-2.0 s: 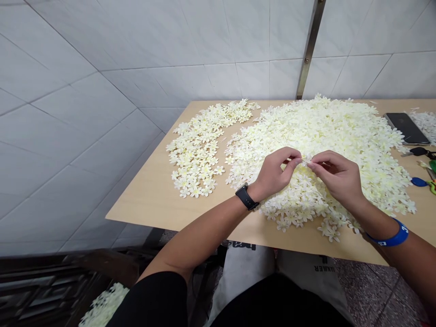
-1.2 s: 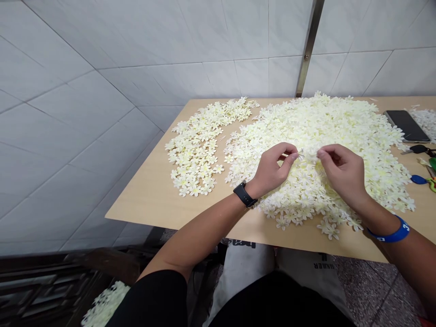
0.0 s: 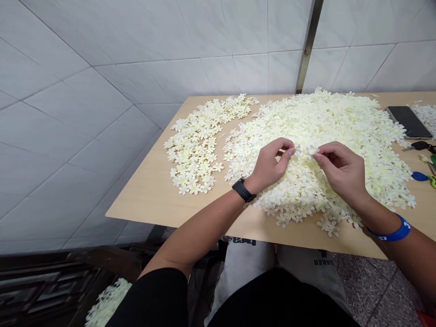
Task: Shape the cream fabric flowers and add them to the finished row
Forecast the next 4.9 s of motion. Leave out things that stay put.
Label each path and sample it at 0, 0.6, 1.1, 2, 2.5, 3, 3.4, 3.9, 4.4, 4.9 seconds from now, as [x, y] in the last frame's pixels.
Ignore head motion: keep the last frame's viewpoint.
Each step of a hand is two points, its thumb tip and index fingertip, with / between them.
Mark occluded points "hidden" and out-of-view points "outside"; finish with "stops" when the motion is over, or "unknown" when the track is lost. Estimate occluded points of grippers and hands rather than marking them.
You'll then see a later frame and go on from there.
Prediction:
cream fabric flower: [304, 152] [306, 156] [307, 160] [303, 157] [307, 159] [306, 160] [262, 125] hidden hidden hidden
left hand: [298, 149]/[295, 153] [305, 155]/[301, 158] [307, 158]/[303, 163] [302, 158]/[304, 161] [305, 158]/[307, 159] [307, 156]/[295, 165] [255, 128]/[263, 123] [228, 128]/[225, 125] [309, 141]/[311, 123] [306, 156]/[309, 145]
right hand: [314, 154]/[315, 159] [311, 155]/[310, 150] [308, 159]/[309, 164] [304, 161]/[306, 162] [309, 160]/[307, 162] [312, 157]/[309, 160] [318, 153]/[313, 140] [322, 154]/[312, 151] [326, 155]/[316, 149] [325, 156]/[314, 149]

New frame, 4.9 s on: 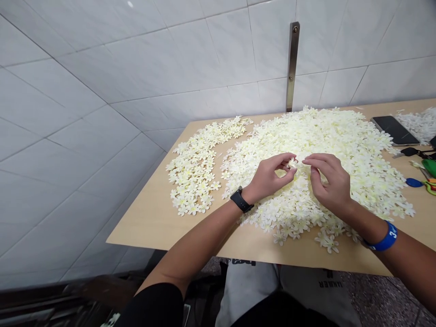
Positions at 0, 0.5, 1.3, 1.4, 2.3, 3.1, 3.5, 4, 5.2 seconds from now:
cream fabric flower: [294, 163] [292, 167] [295, 169] [296, 169] [298, 170] [301, 170] stops
left hand: [296, 170]/[298, 160] [296, 167]/[299, 167] [301, 179]/[305, 162] [302, 180]/[306, 161] [301, 180]/[309, 160] [305, 185]/[313, 157] [303, 183]/[313, 156] stops
right hand: [314, 169]/[301, 164] [313, 169]/[300, 164] [300, 173]/[296, 176] [299, 173]/[297, 175] [298, 174]/[298, 176] [301, 173]/[299, 177] stops

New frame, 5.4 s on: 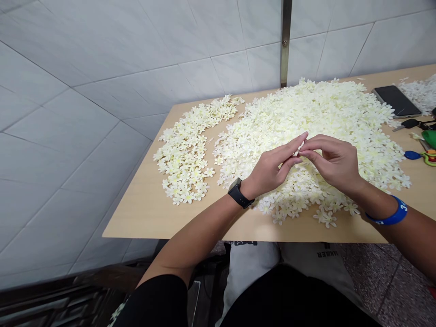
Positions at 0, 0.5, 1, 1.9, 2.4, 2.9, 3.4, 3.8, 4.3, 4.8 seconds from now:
cream fabric flower: [298, 151] [297, 146] [296, 148] [295, 146] [294, 146] [297, 147] [296, 146] [293, 143] [298, 144] [297, 145]
left hand: [298, 159]/[315, 132] [295, 153]/[306, 140] [296, 150]/[304, 141] [296, 143]/[301, 142] [294, 140]/[299, 142] [293, 152]/[302, 139] [294, 149]/[298, 146] [294, 141]/[296, 142] [294, 147]/[294, 144] [295, 146]/[293, 148]
right hand: [301, 152]/[298, 157] [299, 152]/[297, 156] [296, 154]/[303, 156] [299, 150]/[304, 153] [298, 150]/[304, 153] [295, 149]/[297, 152] [297, 153]/[305, 158] [297, 146]/[300, 153] [299, 147]/[303, 149] [299, 148]/[305, 153]

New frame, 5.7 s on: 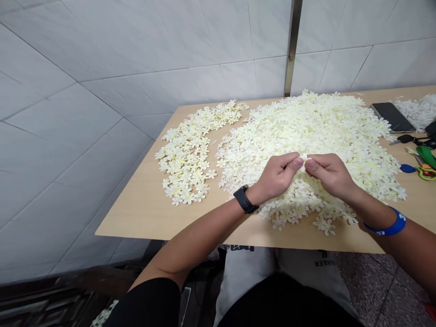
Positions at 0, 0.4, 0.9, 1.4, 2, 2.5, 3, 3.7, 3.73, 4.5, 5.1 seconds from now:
cream fabric flower: [304, 159] [301, 159] [307, 158] [299, 155] [308, 151] [300, 151] [299, 153] [303, 149] stops
left hand: [309, 158]/[287, 173] [307, 150]/[291, 170] [308, 150]/[293, 169] [305, 147]/[294, 168] [300, 143]/[302, 146] [299, 151]/[298, 148] [295, 151]/[296, 153] [304, 154]/[301, 149] [304, 155]/[301, 150] [294, 147]/[290, 152] [292, 149]/[292, 141]
right hand: [301, 163]/[317, 178] [302, 154]/[316, 174] [304, 151]/[316, 172] [303, 149]/[312, 170] [313, 144]/[310, 160] [300, 154]/[300, 154] [298, 158]/[302, 154] [303, 156]/[306, 153] [303, 156]/[306, 153] [306, 152]/[311, 149] [302, 153]/[307, 150]

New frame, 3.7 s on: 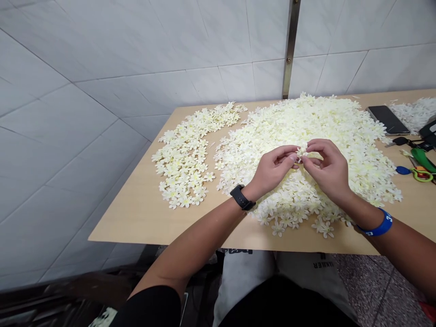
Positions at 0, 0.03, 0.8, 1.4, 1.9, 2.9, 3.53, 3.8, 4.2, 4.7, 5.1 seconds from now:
left hand: [302, 157]/[300, 152] [302, 157]/[300, 152] [293, 149]/[289, 155] [290, 152]/[291, 143] [294, 155]/[294, 158] [293, 154]/[292, 159] [293, 155]/[292, 159] [292, 153]/[291, 158] [296, 156]/[295, 159] [302, 164]/[297, 157] [298, 161]/[295, 157]

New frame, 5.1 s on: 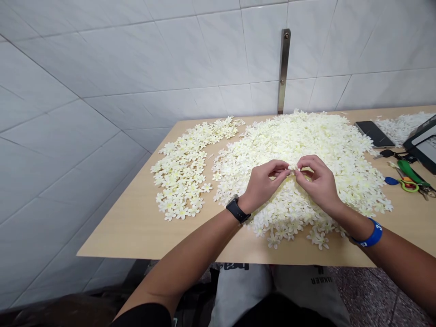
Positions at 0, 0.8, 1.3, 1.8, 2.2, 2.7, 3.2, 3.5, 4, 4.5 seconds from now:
left hand: [291, 173]/[289, 169] [289, 169]/[289, 169] [285, 169]/[288, 170] [286, 168]/[286, 171] [289, 167]/[287, 168] [289, 168]/[287, 172] [280, 160]/[277, 159] [289, 168]/[289, 169] [289, 168]/[287, 171] [290, 168]/[286, 173]

